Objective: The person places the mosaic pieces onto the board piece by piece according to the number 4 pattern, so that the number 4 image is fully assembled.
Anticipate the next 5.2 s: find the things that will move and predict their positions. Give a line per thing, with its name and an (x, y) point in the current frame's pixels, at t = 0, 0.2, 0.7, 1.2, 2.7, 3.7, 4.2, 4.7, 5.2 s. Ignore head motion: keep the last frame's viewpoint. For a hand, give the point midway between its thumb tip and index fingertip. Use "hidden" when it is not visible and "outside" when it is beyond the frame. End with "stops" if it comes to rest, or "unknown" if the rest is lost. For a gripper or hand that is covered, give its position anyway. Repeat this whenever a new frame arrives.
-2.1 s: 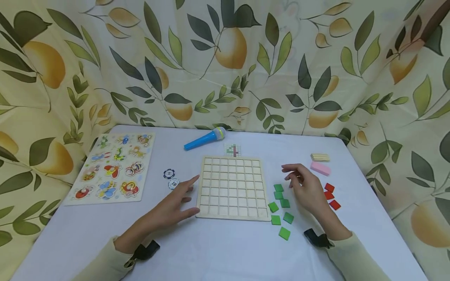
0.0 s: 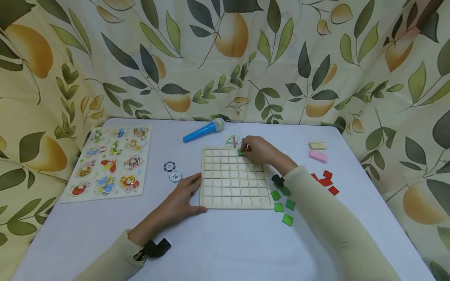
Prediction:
green square mosaic tile: (286, 191) (286, 191) (286, 191) (286, 191) (232, 159) stops
green square mosaic tile: (276, 195) (276, 195) (276, 195) (276, 195) (276, 195) (276, 195) (275, 193) (257, 179) (225, 166)
right hand: (250, 152) (248, 153) (285, 160) (294, 188) (242, 161) (288, 190) (282, 194) (266, 183) (234, 169)

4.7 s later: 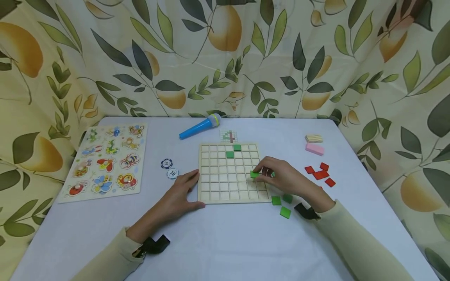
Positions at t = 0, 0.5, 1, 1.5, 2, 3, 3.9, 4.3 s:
green square mosaic tile: (254, 174) (221, 162) stops
green square mosaic tile: (276, 201) (276, 201) (276, 201) (276, 201) (277, 201) (243, 177) (213, 169) (214, 168)
right hand: (263, 178) (230, 165) (231, 164) (276, 177) (284, 203) (251, 180) (220, 171) (248, 162)

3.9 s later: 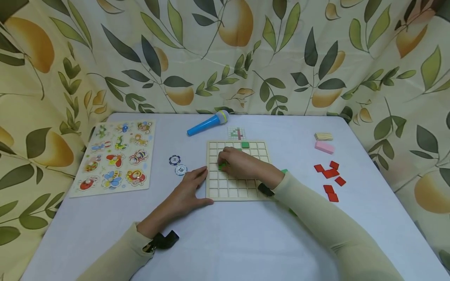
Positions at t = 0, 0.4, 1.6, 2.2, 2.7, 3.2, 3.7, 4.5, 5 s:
green square mosaic tile: (285, 171) hidden (286, 172) (238, 178) (222, 173) stops
green square mosaic tile: (296, 210) (296, 210) (296, 210) (296, 210) (296, 210) (296, 210) (296, 210) (296, 209) (268, 189)
right hand: (228, 168) (257, 160) (293, 174) (247, 180) (230, 178) (238, 177) (312, 188) (303, 211) (275, 192)

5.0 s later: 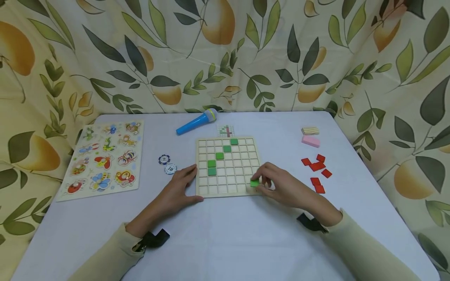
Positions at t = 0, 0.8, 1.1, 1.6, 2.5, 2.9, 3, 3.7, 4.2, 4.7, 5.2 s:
green square mosaic tile: (255, 183) (220, 171) stops
green square mosaic tile: (285, 189) (285, 189) (285, 189) (285, 189) (283, 181) (263, 168) (255, 167) (230, 170) stops
right hand: (262, 186) (229, 174) (238, 171) (294, 178) (291, 182) (272, 171) (263, 170) (240, 175) (245, 170) (345, 154) (334, 172)

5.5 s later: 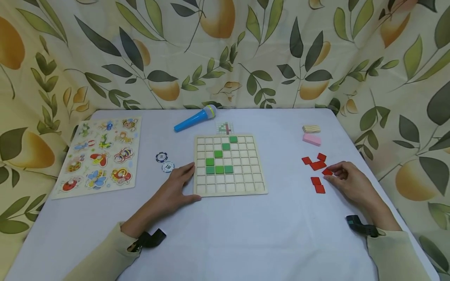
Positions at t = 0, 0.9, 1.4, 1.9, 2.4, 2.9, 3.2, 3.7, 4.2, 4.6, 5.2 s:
red square mosaic tile: (327, 172) (299, 157) (245, 147) (234, 146) stops
right hand: (334, 174) (305, 160) (252, 150) (242, 149) (251, 148) (330, 163) (331, 174) (326, 179) stops

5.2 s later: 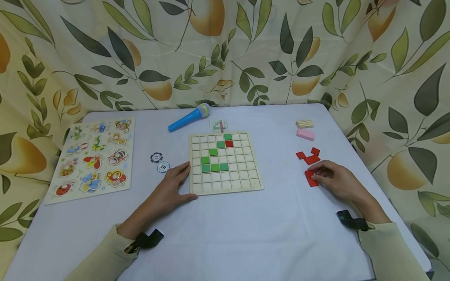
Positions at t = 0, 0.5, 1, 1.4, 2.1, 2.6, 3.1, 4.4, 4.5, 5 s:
red square mosaic tile: (309, 174) (306, 174) (292, 165) (254, 153) (229, 150) stops
red square mosaic tile: (313, 183) (313, 183) (313, 183) (313, 183) (313, 183) (313, 183) (313, 183) (311, 182) (307, 180) (259, 160)
right hand: (318, 174) (315, 173) (300, 164) (262, 151) (238, 147) (246, 141) (318, 159) (318, 182) (315, 181) (269, 165)

